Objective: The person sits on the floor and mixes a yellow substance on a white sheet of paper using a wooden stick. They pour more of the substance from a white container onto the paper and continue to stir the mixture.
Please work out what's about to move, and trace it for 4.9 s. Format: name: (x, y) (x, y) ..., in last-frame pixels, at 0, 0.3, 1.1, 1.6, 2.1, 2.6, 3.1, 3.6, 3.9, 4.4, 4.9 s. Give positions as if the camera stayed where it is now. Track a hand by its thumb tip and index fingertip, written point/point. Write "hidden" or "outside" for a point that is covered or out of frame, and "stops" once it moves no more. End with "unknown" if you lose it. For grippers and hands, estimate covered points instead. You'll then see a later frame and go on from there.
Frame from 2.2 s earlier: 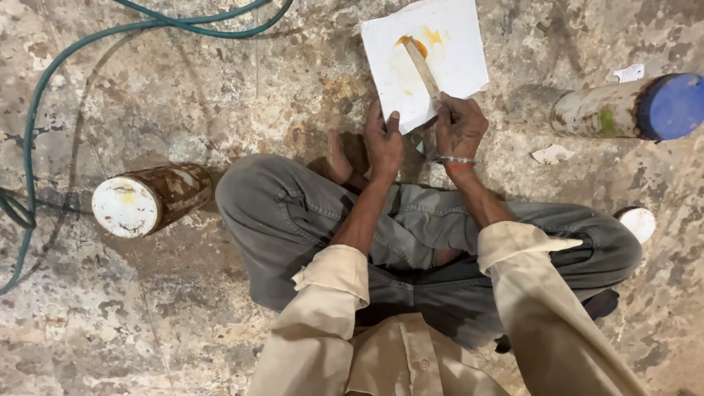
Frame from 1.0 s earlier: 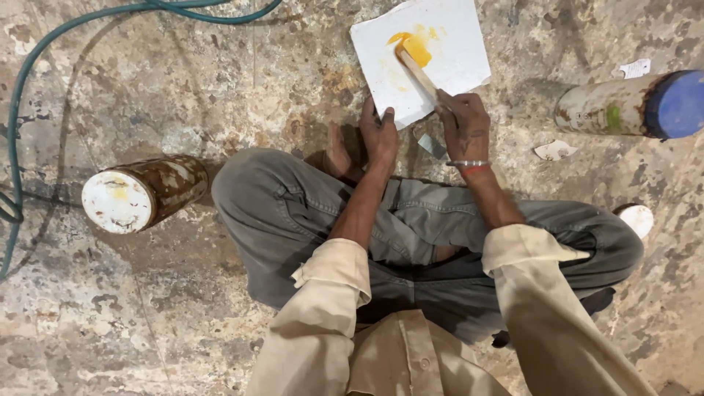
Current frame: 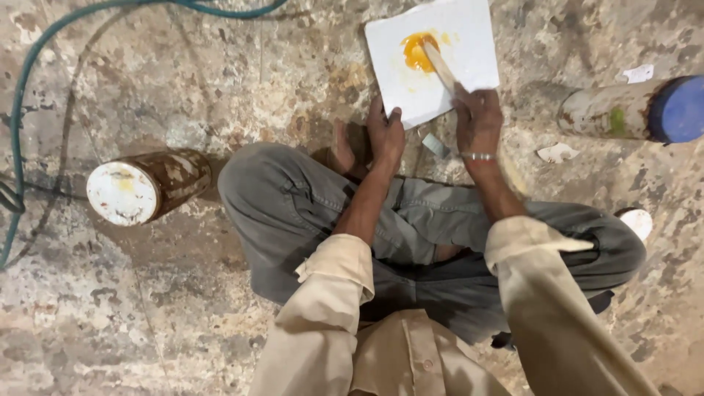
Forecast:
white paper sheet: (432, 58) (430, 58) (428, 60) (430, 61) (434, 62) (433, 59) (434, 58) (426, 42) (421, 60) (393, 72) (372, 73)
flat wooden mixing stick: (451, 86) (446, 86) (458, 85) (454, 82) (438, 94) (447, 98) (439, 90) (465, 72) (477, 79) (434, 104) (394, 121)
left hand: (398, 109)/(392, 92) (396, 111)/(391, 92) (400, 113)/(394, 96) (401, 114)/(393, 95) (404, 113)/(394, 93) (404, 112)/(397, 93) (405, 115)/(398, 97) (398, 126)/(397, 101) (393, 127)/(405, 118) (331, 88)/(362, 74) (309, 76)/(342, 59)
right hand: (457, 106)/(456, 94) (457, 101)/(453, 88) (471, 102)/(463, 86) (468, 107)/(459, 90) (453, 113)/(442, 94) (460, 115)/(452, 94) (451, 113)/(441, 91) (489, 103)/(474, 73) (493, 103)/(485, 74) (449, 124)/(439, 93) (411, 141)/(399, 115)

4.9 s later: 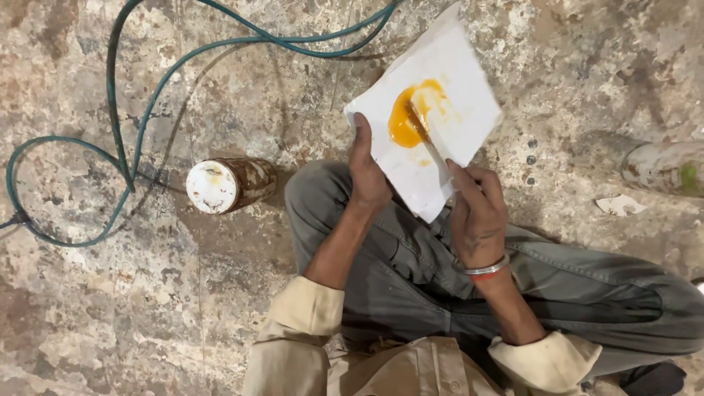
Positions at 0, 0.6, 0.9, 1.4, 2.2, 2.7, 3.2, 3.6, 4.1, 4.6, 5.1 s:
white paper sheet: (426, 116) (427, 116) (432, 120) (439, 127) (420, 128) (420, 125) (432, 127) (441, 126) (444, 127) (447, 128) (451, 124)
flat wooden mixing stick: (444, 165) (437, 180) (435, 172) (447, 171) (452, 163) (466, 169) (459, 161) (454, 177) (466, 161) (457, 197) (473, 169)
left hand: (362, 117)/(397, 99) (355, 122)/(386, 83) (351, 121)/(387, 83) (352, 122)/(389, 91) (329, 123)/(365, 91) (329, 120)/(366, 89) (345, 118)/(381, 90) (355, 115)/(390, 87) (357, 117)/(397, 90) (356, 120)/(395, 93) (360, 116)/(401, 95)
right hand: (460, 186)/(451, 161) (449, 201)/(446, 178) (449, 196)/(448, 175) (459, 188)/(456, 166) (468, 191)/(455, 163) (483, 188)/(474, 164) (480, 188)/(467, 161) (467, 195)/(460, 173) (477, 190)/(470, 166) (469, 212)/(463, 192) (481, 194)/(476, 171)

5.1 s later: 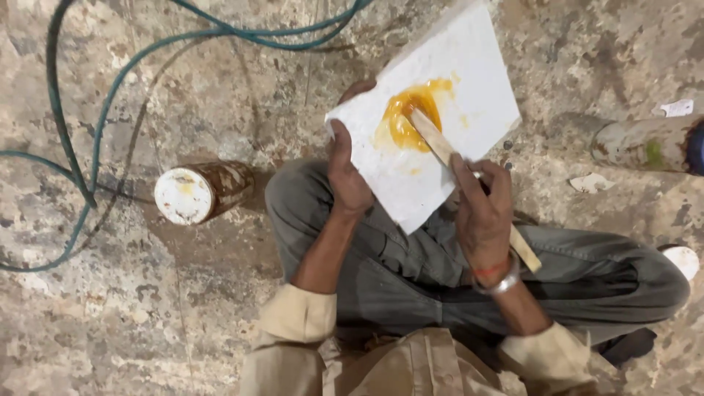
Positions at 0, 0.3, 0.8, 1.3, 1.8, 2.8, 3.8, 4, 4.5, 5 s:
white paper sheet: (427, 118) (434, 114) (418, 101) (425, 108) (417, 116) (422, 115) (411, 111) stops
flat wooden mixing stick: (453, 161) (474, 191) (464, 153) (477, 149) (436, 163) (443, 184) (484, 177) (504, 169) (447, 159) (439, 151)
left hand: (331, 116)/(373, 90) (322, 123)/(364, 86) (318, 120)/(358, 81) (325, 118)/(367, 87) (335, 120)/(372, 85) (325, 122)/(364, 86) (313, 118)/(354, 82) (310, 119)/(348, 84) (310, 124)/(348, 83) (325, 122)/(357, 84)
right hand: (463, 184)/(456, 163) (488, 206)/(481, 186) (484, 170)/(470, 141) (490, 171)/(478, 145) (462, 183)/(444, 158) (456, 199)/(448, 181) (496, 180)/(482, 169) (515, 180)/(498, 167) (466, 185)/(452, 159) (458, 172)/(446, 145)

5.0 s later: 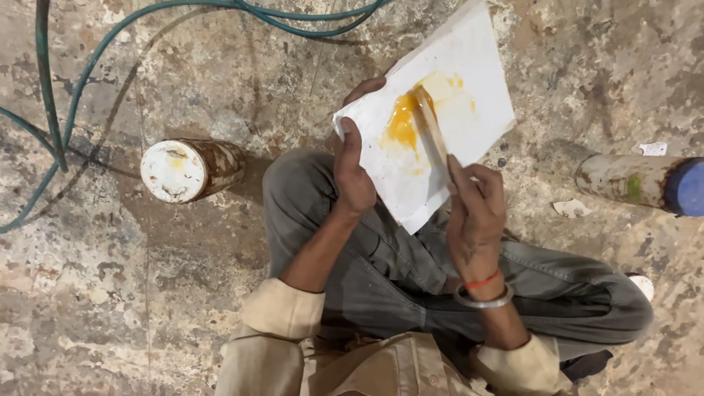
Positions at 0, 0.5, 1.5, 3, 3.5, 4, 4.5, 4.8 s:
white paper sheet: (429, 117) (430, 121) (438, 120) (447, 125) (445, 131) (440, 128) (442, 128) (447, 131)
flat wooden mixing stick: (445, 163) (449, 159) (457, 169) (450, 195) (485, 174) (452, 179) (447, 194) (467, 175)
left hand: (343, 119)/(377, 86) (338, 117)/(374, 87) (349, 120)/(388, 89) (359, 119)/(397, 99) (356, 121)/(394, 100) (359, 116)/(398, 91) stops
right hand: (461, 186)/(454, 157) (458, 186)/(451, 161) (469, 196)/(461, 170) (463, 220)/(459, 195) (498, 191)/(489, 165) (472, 206)/(459, 180) (459, 222)/(439, 196) (472, 205)/(466, 177)

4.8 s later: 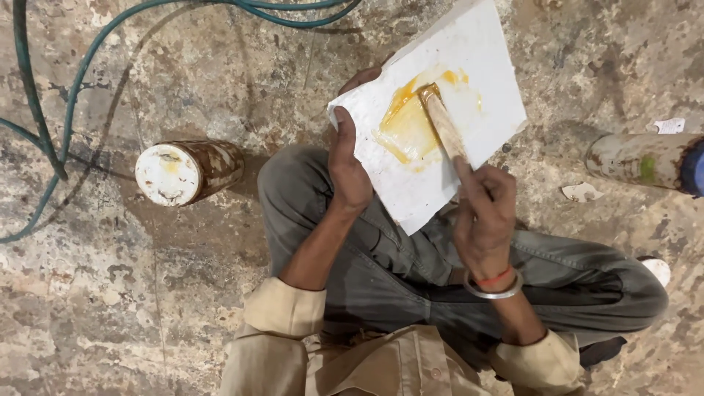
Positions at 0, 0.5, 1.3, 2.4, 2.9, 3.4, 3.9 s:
flat wooden mixing stick: (459, 157) (449, 160) (458, 170) (492, 175) (464, 158) (434, 171) (432, 191)
left hand: (336, 108)/(375, 75) (337, 109)/(374, 79) (332, 113)/(372, 82) (331, 116)/(371, 90) (328, 115)/(369, 88) (339, 116)/(373, 90) (331, 115)/(367, 84)
right hand: (466, 189)/(457, 161) (462, 186)/(454, 156) (466, 193)/(461, 172) (499, 183)/(490, 163) (478, 181)/(470, 156) (450, 194)/(442, 169) (454, 216)/(434, 195)

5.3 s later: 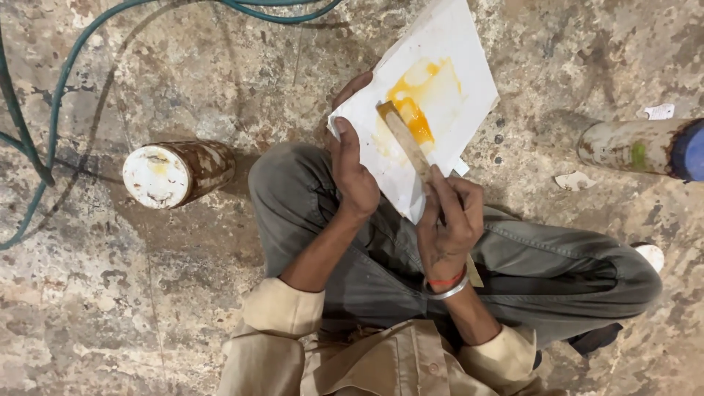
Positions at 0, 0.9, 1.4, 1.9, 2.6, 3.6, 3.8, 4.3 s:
white paper sheet: (418, 109) (427, 113) (428, 115) (434, 117) (433, 119) (434, 120) (432, 116) (434, 111)
flat wooden mixing stick: (425, 176) (463, 167) (470, 173) (470, 174) (467, 187) (447, 170) (465, 164) (482, 149)
left hand: (337, 119)/(366, 86) (330, 115)/(364, 81) (326, 113)/(359, 78) (330, 110)/(364, 82) (325, 108)/(368, 80) (340, 112)/(370, 83) (340, 109)/(372, 83) (331, 92)/(367, 72)
right hand: (434, 189)/(435, 166) (466, 184)/(472, 160) (472, 191)/(477, 168) (476, 187)/(473, 169) (482, 200)/(477, 179) (459, 191)/(453, 165) (475, 184)/(474, 158) (497, 177)/(488, 147)

